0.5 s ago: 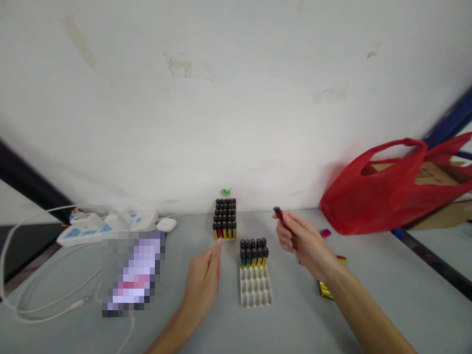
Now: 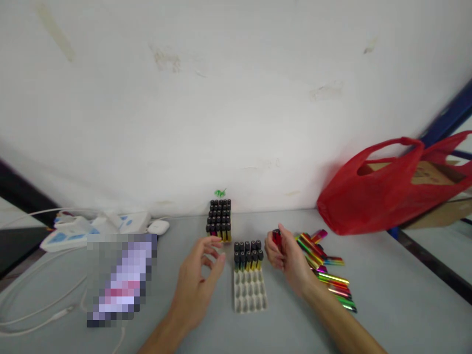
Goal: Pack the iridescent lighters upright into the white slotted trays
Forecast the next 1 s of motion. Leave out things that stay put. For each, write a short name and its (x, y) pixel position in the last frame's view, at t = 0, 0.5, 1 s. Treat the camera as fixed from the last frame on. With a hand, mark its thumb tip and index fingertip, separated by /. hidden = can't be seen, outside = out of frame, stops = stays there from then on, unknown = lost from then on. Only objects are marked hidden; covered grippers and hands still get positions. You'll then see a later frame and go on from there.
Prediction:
left hand: (225, 253)/(222, 241) (248, 317)/(232, 237) (240, 314)/(233, 238)
right hand: (277, 223)/(278, 251) (272, 227)/(277, 255) (269, 232)/(276, 257)

